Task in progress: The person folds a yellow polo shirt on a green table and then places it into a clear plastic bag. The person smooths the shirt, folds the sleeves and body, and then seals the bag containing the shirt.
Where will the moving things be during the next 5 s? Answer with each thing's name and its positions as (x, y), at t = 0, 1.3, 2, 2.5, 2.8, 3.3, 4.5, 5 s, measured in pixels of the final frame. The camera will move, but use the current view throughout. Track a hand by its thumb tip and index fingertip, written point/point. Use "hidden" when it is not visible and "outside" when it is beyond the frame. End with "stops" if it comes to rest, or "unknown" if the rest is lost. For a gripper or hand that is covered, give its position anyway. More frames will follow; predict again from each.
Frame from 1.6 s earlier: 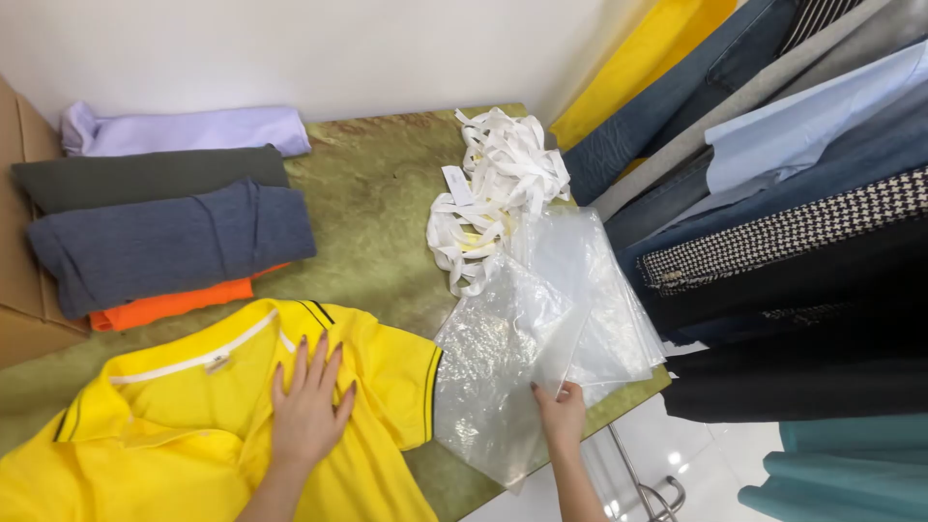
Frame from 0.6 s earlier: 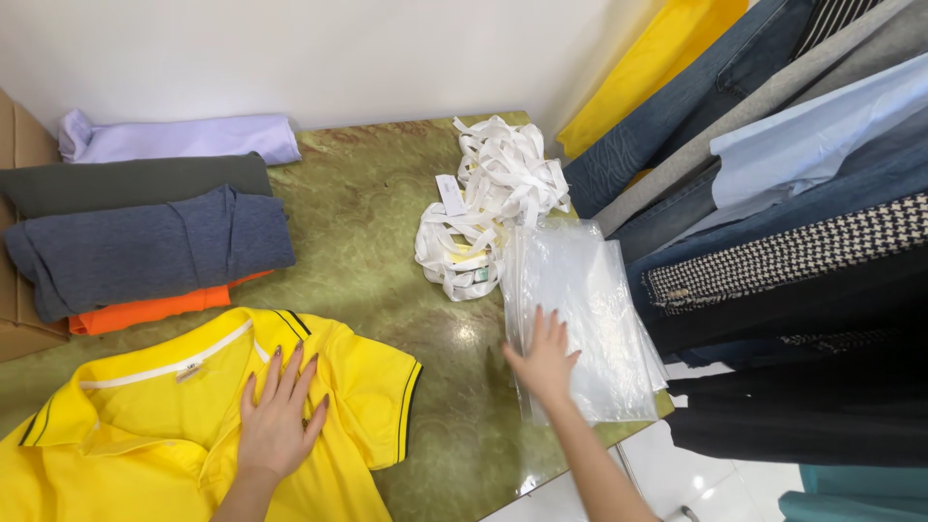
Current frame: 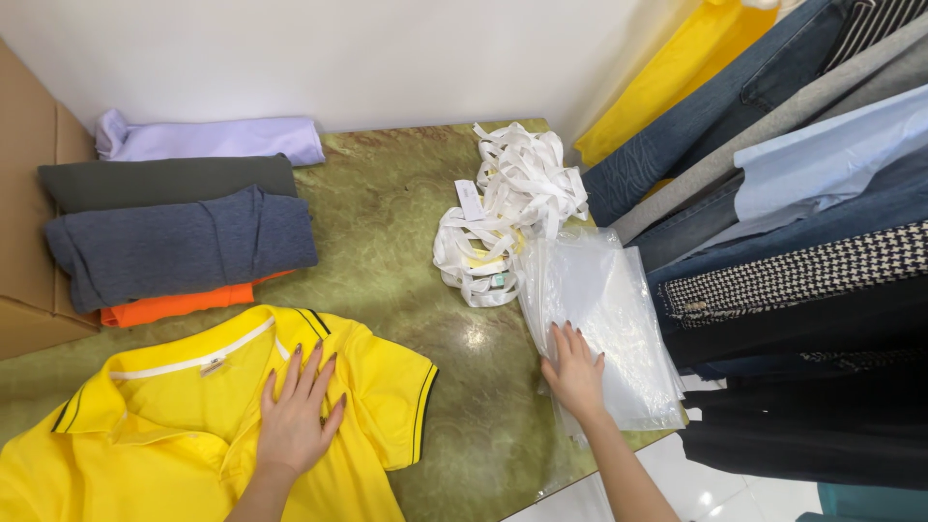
yellow polo shirt: (203, 449) (250, 498) (250, 507) (286, 485) (307, 464) (295, 468) outside (194, 503)
clear plastic bag: (599, 331) (549, 329) stops
left hand: (341, 399)/(334, 361) outside outside outside outside (63, 509)/(14, 477) outside (52, 505)/outside
right hand: (544, 359)/(553, 326) (388, 371)/(417, 372) (440, 325)/(454, 337) (476, 284)/(485, 286) (484, 241)/(496, 254) (443, 263)/(459, 277) outside (232, 421)/(270, 381)

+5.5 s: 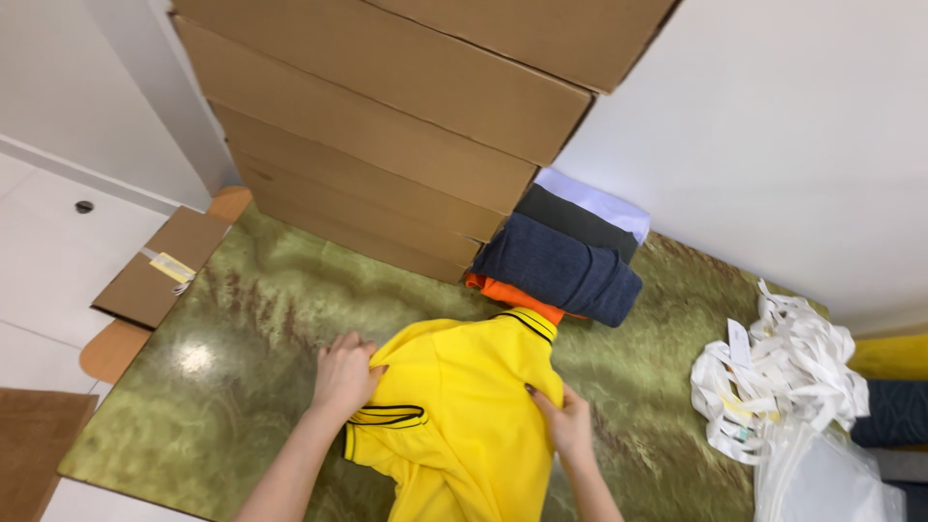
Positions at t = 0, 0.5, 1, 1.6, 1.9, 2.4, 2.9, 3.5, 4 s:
yellow polo shirt: (471, 428) (425, 405) (346, 403) (355, 399) (365, 397) (434, 388) (449, 377) (472, 388) (489, 384)
left hand: (384, 370)/(374, 352) (293, 381)/(274, 387) (305, 398)/(289, 341) (328, 379)/(341, 336) (335, 374)/(345, 333) (363, 380)/(363, 340) (375, 387)/(369, 343) (375, 391)/(373, 343) (380, 406)/(389, 371)
right hand: (532, 391)/(535, 382) (478, 343)/(471, 332) (362, 314)/(367, 273) (428, 518)/(462, 518) (459, 494)/(466, 499) (546, 373)/(547, 365) (595, 427)/(619, 410) (693, 402)/(693, 405) (712, 379)/(713, 384)

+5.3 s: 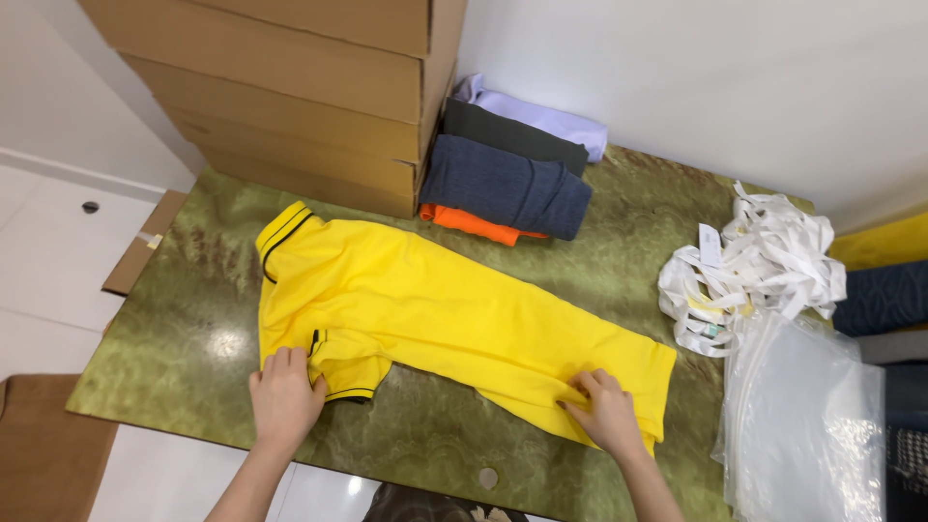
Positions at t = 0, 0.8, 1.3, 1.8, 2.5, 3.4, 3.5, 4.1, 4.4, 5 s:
left hand: (315, 379)/(303, 368) (311, 364)/(304, 350) (346, 381)/(341, 347) (329, 279)/(315, 244) (290, 241)/(249, 252) (326, 265)/(323, 238) (363, 291)/(359, 258) (376, 313)/(371, 266) (324, 339)/(322, 293) (245, 403)/(276, 355)
right hand: (562, 403)/(573, 390) (534, 357)/(540, 348) (421, 319)/(445, 278) (417, 309)/(435, 272) (419, 304)/(436, 268) (419, 302)/(436, 267) (419, 302)/(435, 268) (389, 297)/(405, 253) (363, 316)/(359, 279) (341, 412)/(319, 354)

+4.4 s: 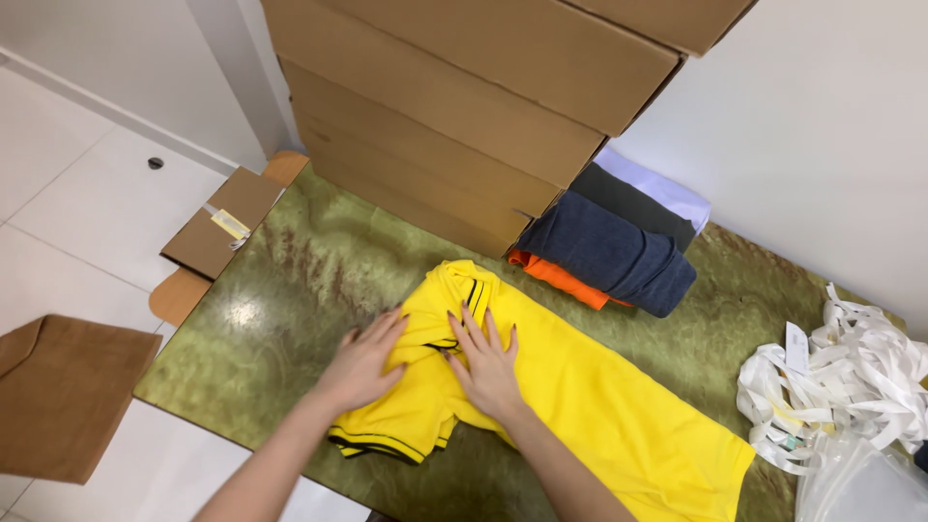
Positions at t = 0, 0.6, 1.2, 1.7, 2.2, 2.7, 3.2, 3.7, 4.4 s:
yellow polo shirt: (536, 377) (532, 395) (542, 396) (554, 403) (557, 392) (565, 394) (569, 399) (555, 427) (570, 460)
left hand: (405, 372)/(408, 321) (311, 420)/(355, 379) (349, 422)/(378, 402) (424, 380)/(413, 376) (412, 313)/(419, 300) (453, 292)/(454, 256) (445, 320)/(445, 293) (417, 408)/(406, 375) (419, 496)/(395, 501)
right hand: (447, 355)/(449, 315) (416, 457)/(406, 392) (398, 501)/(424, 430) (442, 419)/(451, 408) (487, 349)/(488, 342) (515, 332)/(544, 332) (436, 374)/(474, 353) (433, 450)/(470, 430) outside/(443, 512)

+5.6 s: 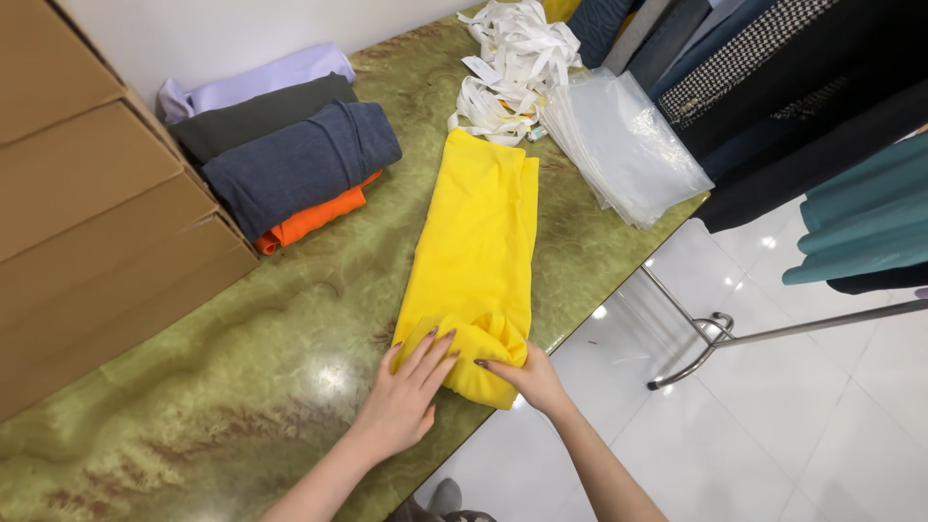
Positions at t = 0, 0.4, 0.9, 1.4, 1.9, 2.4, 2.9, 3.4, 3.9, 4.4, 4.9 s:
yellow polo shirt: (471, 276) (470, 266) (472, 261) (461, 286) (459, 278) (460, 276) (461, 283) (469, 270) (488, 283) (493, 304) (503, 300)
left hand: (431, 403)/(455, 355) (436, 370)/(466, 321) (451, 355)/(470, 321) (449, 370)/(460, 324) (449, 371)/(465, 301) (448, 360)/(462, 305) (458, 358)/(470, 300) (441, 320)/(471, 279) (462, 326)/(483, 295) (497, 344)/(490, 311) (481, 262)/(479, 269)
right hand: (482, 362)/(484, 343) (480, 345)/(510, 302) (493, 380)/(490, 324) (504, 370)/(489, 347) (494, 325)/(494, 288) (475, 369)/(468, 308) (486, 349)/(469, 307) (472, 306)/(471, 283) (482, 361)/(489, 290) (504, 367)/(502, 317) (508, 339)/(508, 300)

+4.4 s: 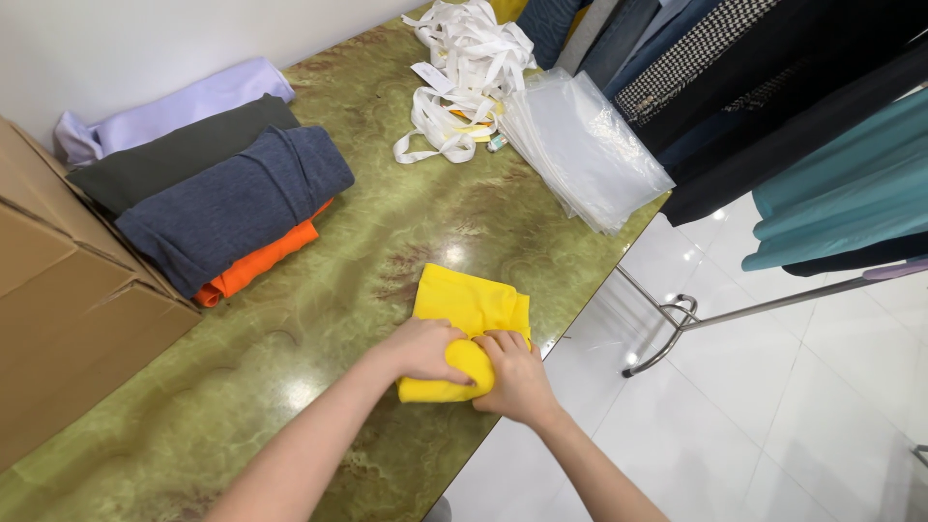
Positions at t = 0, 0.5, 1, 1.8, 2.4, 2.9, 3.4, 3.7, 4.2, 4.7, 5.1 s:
yellow polo shirt: (464, 336) (474, 334) (484, 326) (478, 321) (475, 305) (467, 303) (476, 299) (470, 294) (470, 286) (388, 194) (184, 132)
left hand: (471, 386)/(462, 344) (447, 300)/(446, 302) (437, 357)/(469, 306) (450, 331)/(456, 306) (457, 352)/(473, 283) (476, 347)/(476, 282) (481, 342)/(472, 275) (457, 304)/(395, 303) (439, 295)/(418, 315) (351, 212)/(328, 223) (149, 154)/(83, 181)
right hand: (481, 401)/(475, 347) (483, 376)/(480, 330) (483, 344)/(478, 316) (469, 351)/(482, 287) (463, 332)/(478, 270) (484, 293)/(486, 269) (494, 283)/(494, 261) (490, 255)/(507, 224) (499, 258)/(501, 257) (427, 163)/(422, 146) (196, 95)/(236, 81)

